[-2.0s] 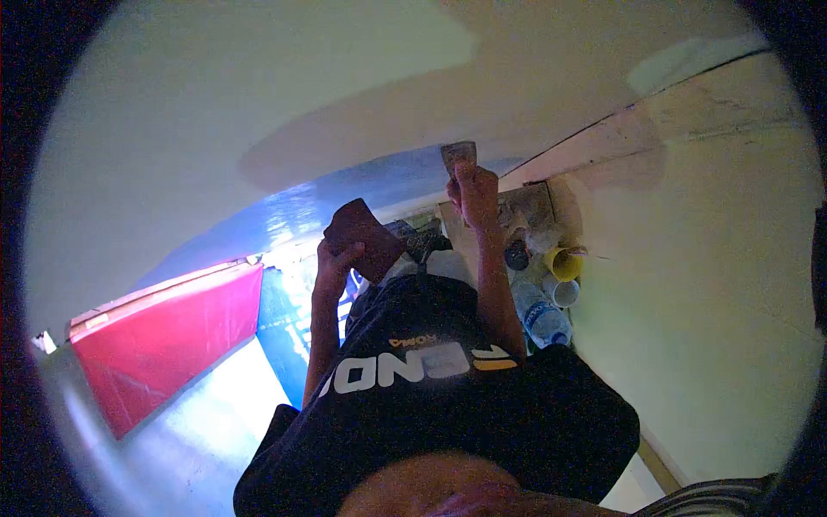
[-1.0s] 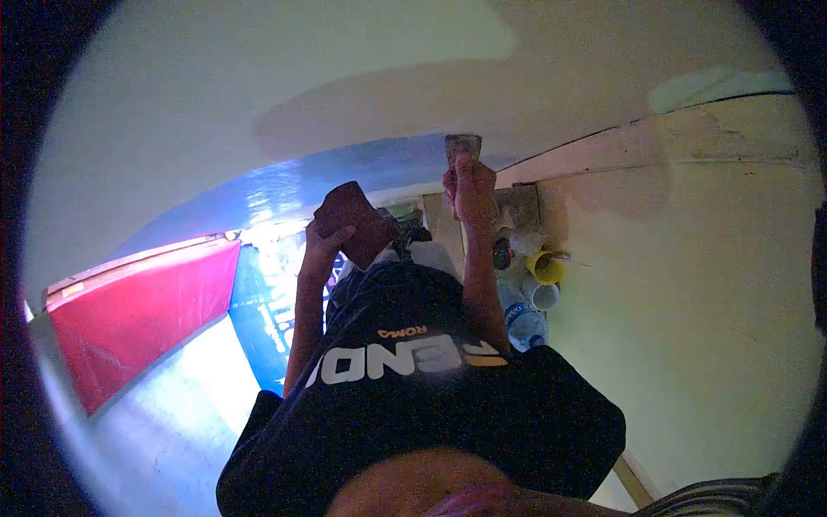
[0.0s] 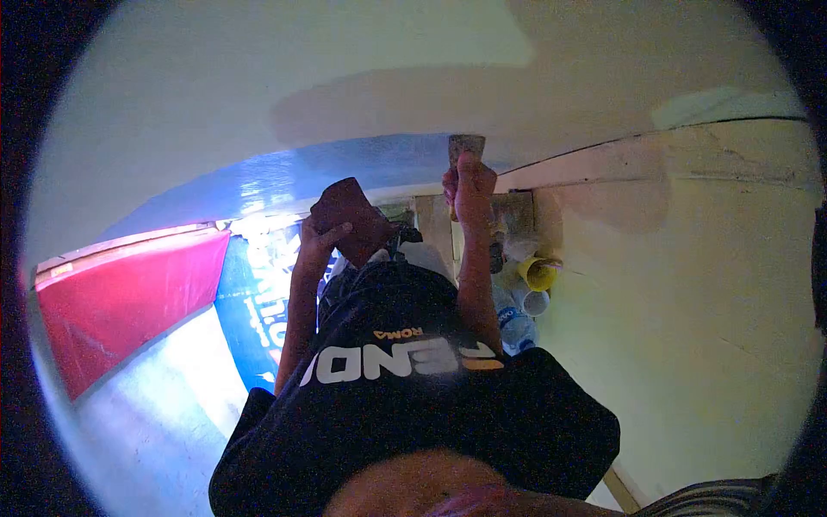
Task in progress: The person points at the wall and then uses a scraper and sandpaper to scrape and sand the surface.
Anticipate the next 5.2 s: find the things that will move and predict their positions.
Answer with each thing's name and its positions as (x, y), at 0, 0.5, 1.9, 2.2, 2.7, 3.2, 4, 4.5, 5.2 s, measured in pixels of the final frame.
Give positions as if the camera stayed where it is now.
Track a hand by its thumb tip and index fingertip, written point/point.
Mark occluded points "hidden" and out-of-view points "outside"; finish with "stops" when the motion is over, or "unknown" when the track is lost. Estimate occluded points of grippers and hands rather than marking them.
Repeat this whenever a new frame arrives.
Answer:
metal putty scraper: (465, 150) (464, 151) (470, 157) (470, 156) (468, 155) (470, 157) (492, 202) (489, 217) (443, 195)
dark red sandpaper sheet: (351, 220) (347, 227) (347, 236) (347, 235) (345, 235) (350, 240) (448, 169) (446, 169) (358, 214)
left hand: (349, 226)/(344, 207) (344, 234)/(339, 216) (345, 240)/(341, 220) (344, 241)/(340, 220) (343, 242)/(340, 224) (346, 247)/(344, 226) (434, 192)/(436, 173) (433, 183)/(441, 168) (344, 215)/(351, 207)
right hand: (461, 151)/(456, 178) (459, 155)/(451, 180) (470, 161)/(460, 187) (470, 163)/(460, 186) (468, 159)/(461, 185) (472, 163)/(461, 188) (480, 208)/(475, 214) (479, 225)/(478, 218) (420, 199)/(451, 181)

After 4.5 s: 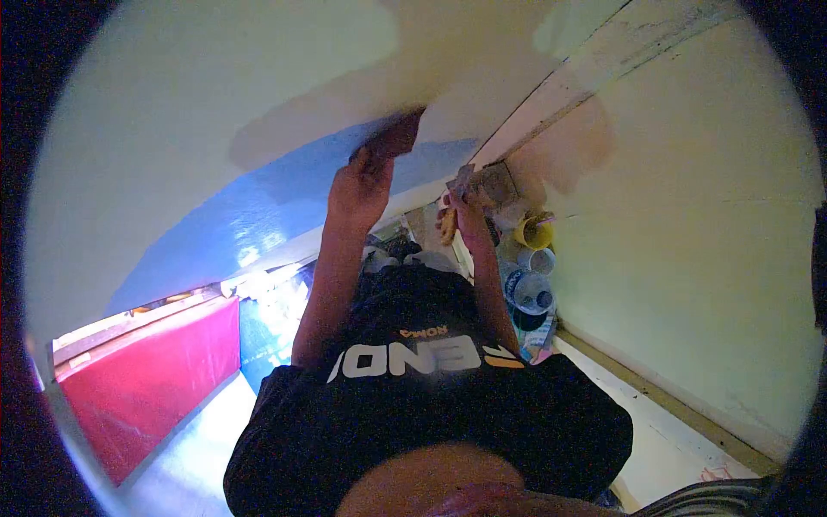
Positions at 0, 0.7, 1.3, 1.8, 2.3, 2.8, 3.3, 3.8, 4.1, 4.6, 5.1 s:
metal putty scraper: (460, 184) (407, 174) (401, 160) (406, 157) (407, 162) (408, 165) (411, 163) stops
dark red sandpaper sheet: (393, 138) (328, 210) (324, 219) (330, 218) (333, 216) (315, 232) stops
left hand: (384, 154)/(389, 141) (314, 213)/(321, 207) (315, 219)/(317, 215) (321, 216)/(324, 208) (324, 211)/(328, 205) (305, 229)/(309, 224) stops
right hand: (452, 193)/(450, 189) (386, 184)/(410, 160) (379, 176)/(413, 152) (383, 174)/(416, 151) (382, 174)/(415, 153) (386, 170)/(418, 152) (385, 173)/(417, 154) (391, 168)/(422, 149) (390, 168)/(421, 150) (399, 163)/(431, 149) (396, 166)/(425, 152)

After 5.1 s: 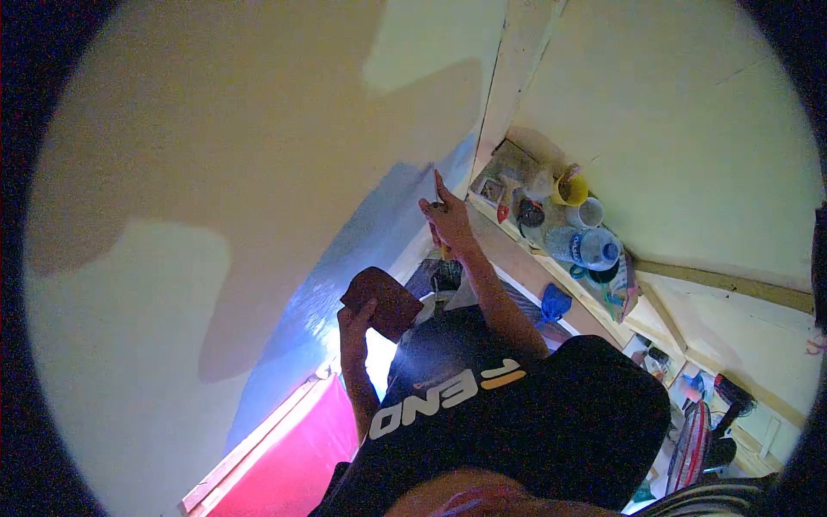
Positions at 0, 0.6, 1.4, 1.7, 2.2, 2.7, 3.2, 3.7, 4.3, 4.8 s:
dark red sandpaper sheet: (382, 302) (375, 308) (387, 313) (389, 315) (396, 316) (391, 321) (387, 310) (386, 310) stops
left hand: (372, 303)/(371, 297) (366, 313)/(365, 305) (379, 316)/(376, 309) (383, 323)/(380, 312) (388, 322)/(386, 313) (384, 326)/(382, 318) (380, 317)/(377, 307) (379, 316)/(377, 308) (376, 315)/(374, 307) (374, 310)/(372, 302)
right hand: (420, 204)/(438, 176) (426, 196)/(444, 169) (426, 197)/(445, 169) (430, 198)/(447, 171) (423, 208)/(437, 178) (430, 200)/(445, 170) (431, 194)/(448, 166) (428, 197)/(444, 169) (428, 201)/(442, 173) (434, 193)/(449, 170)

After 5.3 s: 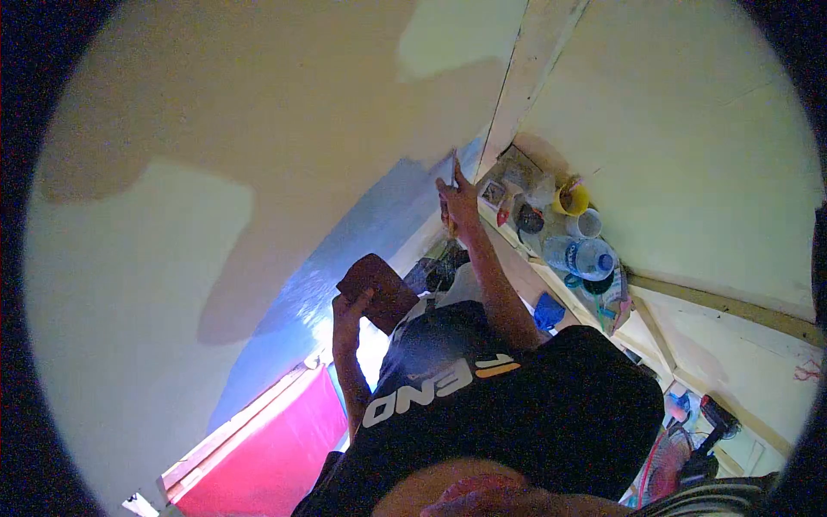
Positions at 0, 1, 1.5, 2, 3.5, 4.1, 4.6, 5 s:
metal putty scraper: (454, 172) (458, 171) (446, 184) (451, 177) (455, 176) (455, 174) (453, 176) (427, 262)
left hand: (370, 294)/(370, 288) (372, 288)/(370, 282) (377, 280)/(377, 277) (370, 289)/(369, 284) (372, 305)/(370, 302) (378, 309)/(376, 300) (371, 303)/(367, 291) (372, 300)/(371, 290)
right hand: (438, 184)/(452, 164) (441, 183)/(458, 163) (430, 195)/(447, 170) (435, 187)/(453, 165) (439, 183)/(455, 166) (437, 183)/(451, 166) (438, 189)/(453, 167) (430, 271)/(421, 258)

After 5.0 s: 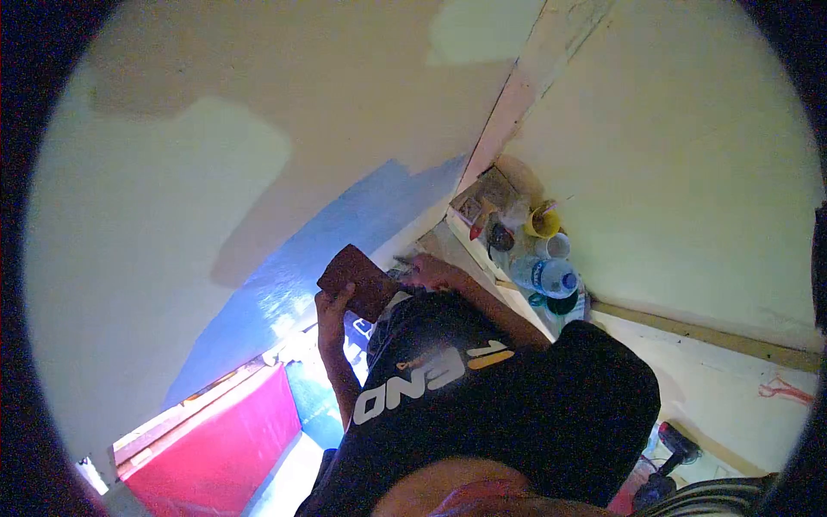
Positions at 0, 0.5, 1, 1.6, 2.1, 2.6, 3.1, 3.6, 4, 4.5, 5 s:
metal putty scraper: (404, 264) (424, 247) (444, 207) (426, 182) (423, 181) (421, 184) (419, 182) (420, 184) (421, 185) (425, 184) (420, 179)
dark red sandpaper sheet: (358, 282) (378, 248) (385, 252) (371, 279) (380, 265) (379, 262) (375, 261) (371, 271) (377, 271) stops
left hand: (351, 288)/(351, 279) (374, 261)/(376, 269) (381, 262)/(378, 274) (366, 287)/(369, 292) (375, 272)/(374, 281) (370, 266)/(369, 276) (369, 266)/(371, 273) (367, 280)/(362, 293) (373, 274)/(369, 289) (378, 281)/(373, 293) (379, 281)/(374, 286)
right hand: (406, 272)/(399, 259) (432, 263)/(440, 271) (450, 217)/(448, 229) (430, 188)/(429, 206) stops

